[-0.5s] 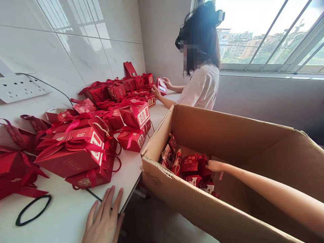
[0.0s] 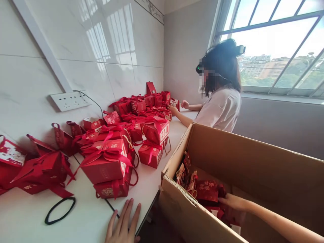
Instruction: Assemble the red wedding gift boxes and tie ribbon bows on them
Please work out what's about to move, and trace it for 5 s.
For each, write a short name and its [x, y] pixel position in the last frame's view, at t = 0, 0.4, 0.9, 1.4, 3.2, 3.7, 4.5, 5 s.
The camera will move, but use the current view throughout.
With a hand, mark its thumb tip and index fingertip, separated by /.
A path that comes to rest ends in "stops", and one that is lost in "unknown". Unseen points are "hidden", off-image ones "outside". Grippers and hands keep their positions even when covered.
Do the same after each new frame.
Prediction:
red hexagonal gift box with ribbon bow: [156, 130] [156, 130] [156, 130] [165, 127] [177, 126] [194, 132] [188, 162] [188, 167]

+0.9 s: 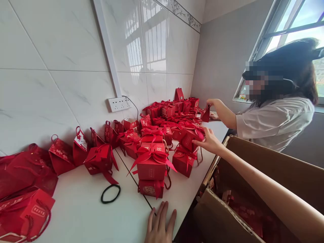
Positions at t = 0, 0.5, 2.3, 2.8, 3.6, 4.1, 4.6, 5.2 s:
red hexagonal gift box with ribbon bow: [191, 137] [204, 136] [217, 137] [237, 145] [221, 176] [221, 183] [221, 188] [219, 187]
right hand: [193, 140]/[198, 128] [217, 134]/[212, 139] [223, 141]/[232, 128] [247, 149]/[247, 136] [229, 186]/[225, 168] [227, 194]/[224, 176] [230, 203]/[227, 181] [227, 201]/[223, 175]

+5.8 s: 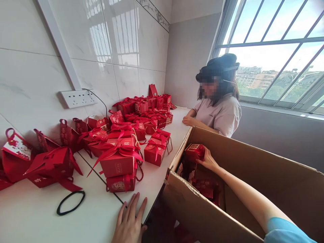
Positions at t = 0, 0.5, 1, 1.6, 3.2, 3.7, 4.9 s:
red hexagonal gift box with ribbon bow: [193, 155] [192, 159] [183, 168] [196, 127] [154, 145] stops
triangular red box with white lettered flap: hidden hidden hidden hidden [211, 131] [159, 181] [147, 177]
left hand: [133, 218]/[147, 198] [134, 218]/[147, 198] [132, 219]/[146, 199] [131, 224]/[146, 200] [138, 227]/[148, 203] [145, 237]/[138, 197] [145, 219]/[136, 192]
right hand: [195, 159]/[200, 146] [194, 161]/[197, 147] [189, 174]/[182, 157] [199, 128]/[199, 113] [218, 126]/[219, 127] [153, 171]/[160, 182] unknown

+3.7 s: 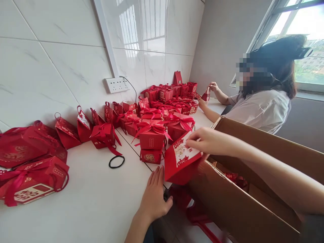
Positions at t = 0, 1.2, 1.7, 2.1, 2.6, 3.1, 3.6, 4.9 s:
red hexagonal gift box with ribbon bow: [180, 126] [180, 126] [180, 126] [180, 126] [180, 126] [180, 126] [176, 124] [205, 155]
triangular red box with white lettered flap: [182, 159] [172, 153] stops
triangular red box with bride and groom picture: hidden hidden hidden hidden [268, 182] [253, 188] [256, 191] hidden
left hand: [168, 196]/[163, 168] [168, 185]/[162, 163] [166, 184]/[161, 164] [160, 188]/[157, 169] [162, 184]/[163, 167] [160, 186]/[165, 170] stops

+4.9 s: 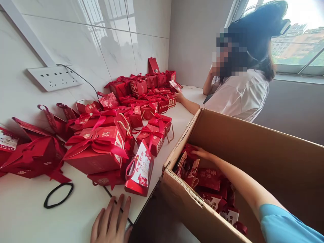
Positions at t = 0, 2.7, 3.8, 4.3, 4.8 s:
small red gift box with ribbon bow: [150, 140] [205, 164] stops
red ribbon gift box with gold cord handle: [160, 125] [160, 125] [217, 126] [230, 165] [224, 174]
left hand: [123, 221]/[129, 201] [123, 220]/[130, 202] [122, 219]/[126, 208] [126, 221]/[130, 197] [126, 221]/[133, 198]
right hand: [189, 151]/[189, 149] [202, 153]/[204, 154] [230, 113]/[212, 124] [229, 162]/[228, 158] [211, 157]/[214, 159]

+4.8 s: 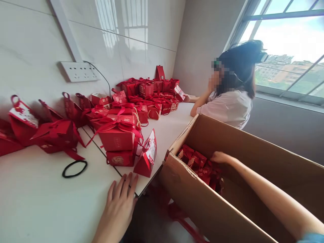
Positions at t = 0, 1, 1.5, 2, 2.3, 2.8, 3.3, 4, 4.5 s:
triangular red box with white lettered flap: [146, 156] [247, 134] [245, 197] [272, 164] [262, 191] hidden hidden hidden hidden
left hand: [131, 194]/[137, 177] [133, 195]/[134, 177] [134, 196]/[134, 176] [133, 195]/[135, 175] [134, 197]/[134, 177] [131, 195]/[136, 178] outside/[103, 227] unknown
right hand: [203, 153]/[206, 155] [268, 137]/[273, 142] [244, 188]/[248, 193] [282, 176]/[287, 179] [255, 187]/[260, 192] unknown

